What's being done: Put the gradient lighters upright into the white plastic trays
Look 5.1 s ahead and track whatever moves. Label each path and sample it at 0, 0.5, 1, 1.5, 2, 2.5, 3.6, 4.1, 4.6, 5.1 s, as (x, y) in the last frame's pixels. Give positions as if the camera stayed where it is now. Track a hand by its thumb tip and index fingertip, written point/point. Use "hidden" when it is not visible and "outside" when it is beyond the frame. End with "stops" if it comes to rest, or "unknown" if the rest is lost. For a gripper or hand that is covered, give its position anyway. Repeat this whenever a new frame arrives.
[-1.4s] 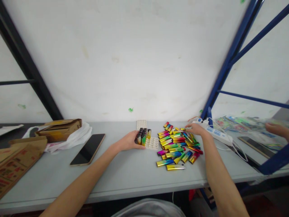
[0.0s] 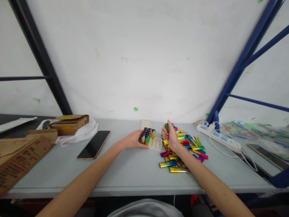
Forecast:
green-gold gradient lighter: (167, 128) (164, 131) (163, 130) (156, 137) (153, 134) stops
red-gold gradient lighter: hidden hidden hidden hidden hidden hidden (168, 125) (165, 130) (163, 131) (161, 129)
right hand: (167, 120)/(166, 132) (163, 125)/(164, 134) (163, 124)/(160, 132) (155, 133)/(156, 134) (153, 137)/(154, 137) (159, 128)/(162, 133) (165, 122)/(164, 123) (159, 127)/(163, 134) (157, 129)/(162, 136) (158, 128)/(158, 132)

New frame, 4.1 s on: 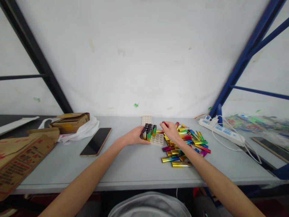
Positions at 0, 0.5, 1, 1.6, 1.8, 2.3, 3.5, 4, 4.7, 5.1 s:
red-gold gradient lighter: (166, 125) (164, 126) (162, 124) (154, 133) stops
blue-gold gradient lighter: hidden hidden hidden hidden hidden hidden (168, 127) (168, 127) (167, 123) (166, 120)
right hand: (160, 123)/(165, 129) (158, 124)/(163, 131) (159, 123)/(159, 127) (155, 131)/(154, 128) (156, 131)/(154, 128) (161, 122)/(162, 124) (185, 111)/(183, 119) (179, 114)/(179, 119) (169, 125)/(167, 119) (165, 119)/(163, 116)

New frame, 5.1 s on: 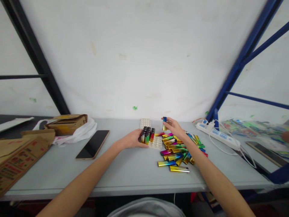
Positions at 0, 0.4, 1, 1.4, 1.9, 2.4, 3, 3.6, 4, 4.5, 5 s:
blue-gold gradient lighter: (164, 124) (162, 124) (164, 128) (163, 129) (161, 127) (152, 137) stops
pink-gold gradient lighter: (159, 134) (159, 134) (159, 134) (159, 134) (159, 134) (159, 134) (159, 134) (160, 131) (163, 127) (164, 125) (164, 127)
right hand: (164, 123)/(162, 119) (160, 124)/(158, 125) (160, 126)/(164, 133) (159, 128)/(163, 134) (158, 126)/(157, 127) (152, 137)/(151, 135) (164, 131)/(162, 128) (160, 131)/(159, 131) (163, 123)/(163, 127) (162, 122)/(163, 128) (160, 127)/(164, 132)

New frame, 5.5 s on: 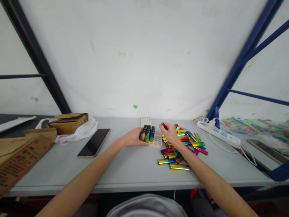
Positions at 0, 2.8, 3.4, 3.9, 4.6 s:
pink-gold gradient lighter: (165, 127) (151, 136) stops
red-gold gradient lighter: hidden (172, 130) (168, 122) (165, 123) (164, 126)
left hand: (148, 145)/(148, 133) (259, 207)/(253, 197) (140, 121)/(135, 123) (136, 119)/(131, 131) (136, 121)/(133, 131)
right hand: (159, 125)/(164, 130) (171, 125)/(174, 124) (165, 122)/(166, 117) (161, 121)/(161, 126) (159, 124)/(163, 131)

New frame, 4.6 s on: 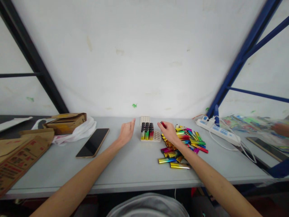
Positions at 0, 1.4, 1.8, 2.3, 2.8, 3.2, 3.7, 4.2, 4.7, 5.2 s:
red-gold gradient lighter: (163, 125) (155, 128) stops
magenta-gold gradient lighter: hidden hidden hidden (164, 132) (164, 124) (165, 120) (165, 125) (164, 125) (163, 123) (157, 131)
left hand: (135, 121)/(133, 131) (136, 119)/(134, 128) (150, 139)/(148, 120) (146, 139)/(146, 119) (147, 139)/(144, 119) (147, 140)/(145, 122) stops
right hand: (158, 123)/(163, 130) (155, 129)/(156, 130) (163, 129)/(163, 126) (167, 132)/(166, 133) (163, 121)/(163, 124) (162, 119)/(160, 122) (159, 123)/(163, 130) (158, 123)/(163, 130) (159, 122)/(160, 126) (155, 129)/(157, 131)

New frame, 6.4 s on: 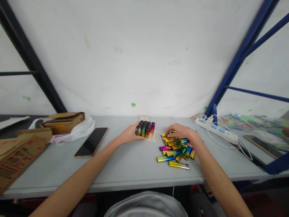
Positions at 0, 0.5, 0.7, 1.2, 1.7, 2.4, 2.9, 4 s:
green-gold gradient lighter: (166, 134) (162, 122) (164, 123) (163, 121) (164, 124) (163, 122) (155, 131) (152, 130)
right hand: (169, 136)/(166, 135) (164, 123)/(163, 122) (162, 120)/(164, 124) (159, 119)/(163, 126) (159, 122)/(163, 129) (159, 121)/(161, 126) (154, 128)/(158, 132) (179, 129)/(176, 126)

